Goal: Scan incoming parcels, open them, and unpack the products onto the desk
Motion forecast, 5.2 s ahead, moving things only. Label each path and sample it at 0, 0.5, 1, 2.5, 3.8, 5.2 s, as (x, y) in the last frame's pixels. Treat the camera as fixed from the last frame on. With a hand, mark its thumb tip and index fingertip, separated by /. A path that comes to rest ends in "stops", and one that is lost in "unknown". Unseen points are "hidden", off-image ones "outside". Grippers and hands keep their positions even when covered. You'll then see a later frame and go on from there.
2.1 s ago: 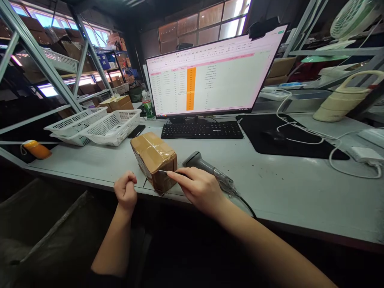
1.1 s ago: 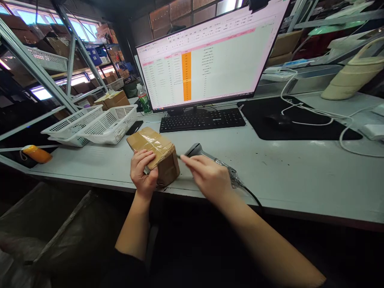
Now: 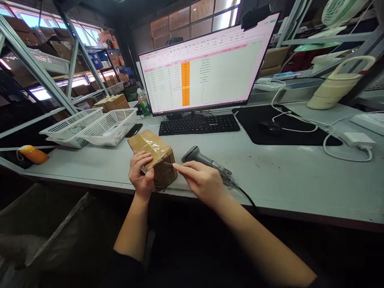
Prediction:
brown cardboard parcel: (153, 158) (153, 157) (153, 157) (153, 158) (146, 163) (161, 161)
black craft knife: (172, 165) (170, 163) (163, 168) (165, 166) (179, 175) (189, 184)
left hand: (153, 165)/(154, 159) (149, 167)/(151, 162) (148, 168)/(150, 162) (146, 169)/(148, 162) (118, 160)/(120, 154) (155, 177)/(157, 165)
right hand: (183, 169)/(173, 163) (183, 168)/(173, 163) (178, 173)/(166, 168) (177, 172)/(166, 166) (176, 164)/(171, 167) (185, 184)/(174, 181)

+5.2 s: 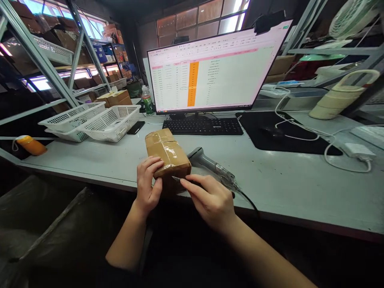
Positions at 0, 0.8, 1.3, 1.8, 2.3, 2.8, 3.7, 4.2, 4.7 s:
brown cardboard parcel: (168, 159) (171, 156) (173, 156) (171, 159) (165, 152) (158, 165) (155, 169) (158, 171) (162, 172)
black craft knife: (195, 184) (199, 180) (207, 179) (208, 181) (235, 151) (207, 149) (182, 158) (193, 159) (205, 160)
left hand: (161, 176)/(163, 163) (166, 171)/(169, 164) (170, 170)/(172, 162) (153, 162)/(160, 159) (165, 163)/(155, 146) (148, 186)/(149, 174) (147, 196)/(150, 181) (148, 195)/(150, 184) (156, 200)/(161, 187)
right hand: (191, 184)/(180, 181) (192, 178)/(183, 174) (197, 177)/(189, 174) (211, 181)/(202, 175) (192, 150)/(186, 148) (174, 162)/(165, 162) (149, 174)/(147, 174) (199, 141)/(192, 142) (164, 174)/(162, 174)

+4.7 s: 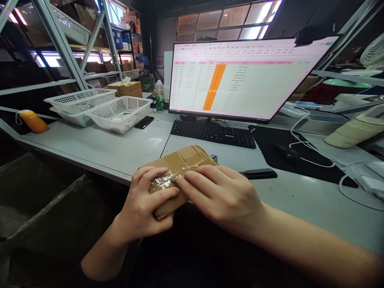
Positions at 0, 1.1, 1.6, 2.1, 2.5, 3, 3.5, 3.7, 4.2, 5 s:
brown cardboard parcel: (178, 176) (179, 181) (180, 184) (175, 172) (177, 170) (172, 173) (172, 174) (171, 171) stops
black craft knife: (247, 174) (255, 179) (277, 170) (264, 154) (286, 181) stops
left hand: (168, 205)/(177, 193) (171, 210)/(180, 198) (172, 211)/(181, 201) (159, 193)/(164, 179) (165, 163)/(164, 145) (165, 157)/(170, 151) (169, 160)/(170, 147) (179, 159)/(172, 149) (176, 148)/(180, 140) (176, 144)/(183, 138)
right hand: (185, 180)/(181, 179) (191, 185)/(189, 186) (210, 174)/(205, 177) (265, 157)/(258, 157) (213, 165)/(205, 152) (185, 172)/(180, 157) (184, 176)/(179, 162) (186, 177)/(182, 162) (185, 172)/(186, 162) (181, 170)/(180, 163)

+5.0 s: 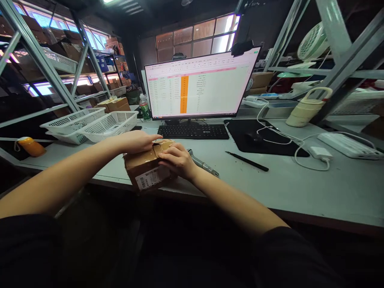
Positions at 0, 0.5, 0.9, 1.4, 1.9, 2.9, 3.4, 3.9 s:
brown cardboard parcel: (150, 166) (153, 168) (161, 167) (161, 168) (160, 167) (152, 171) (151, 166) (156, 175)
black craft knife: (248, 162) (242, 158) (219, 146) (218, 151) (223, 149) (250, 158) stops
left hand: (152, 144)/(160, 139) (155, 151)/(156, 141) (156, 155)/(161, 144) (154, 160)/(160, 151) (150, 161)/(157, 155) (154, 151)/(158, 148) (148, 137)/(155, 134) (148, 148)/(149, 151)
right hand: (157, 163)/(156, 158) (244, 161)/(243, 152) (218, 149)/(211, 144) (179, 157)/(177, 162) (189, 152)/(188, 159) (162, 167)/(160, 163) (159, 164)/(157, 158) (166, 186)/(167, 183)

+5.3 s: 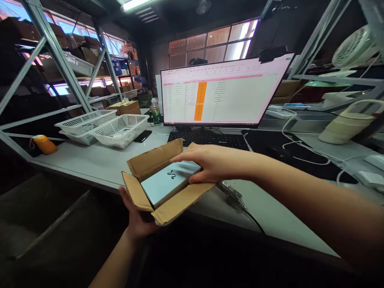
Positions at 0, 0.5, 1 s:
light blue product box: (170, 181) (157, 137) (163, 169)
right hand: (190, 174)/(171, 157) (186, 146)/(171, 123) (168, 186)/(162, 172)

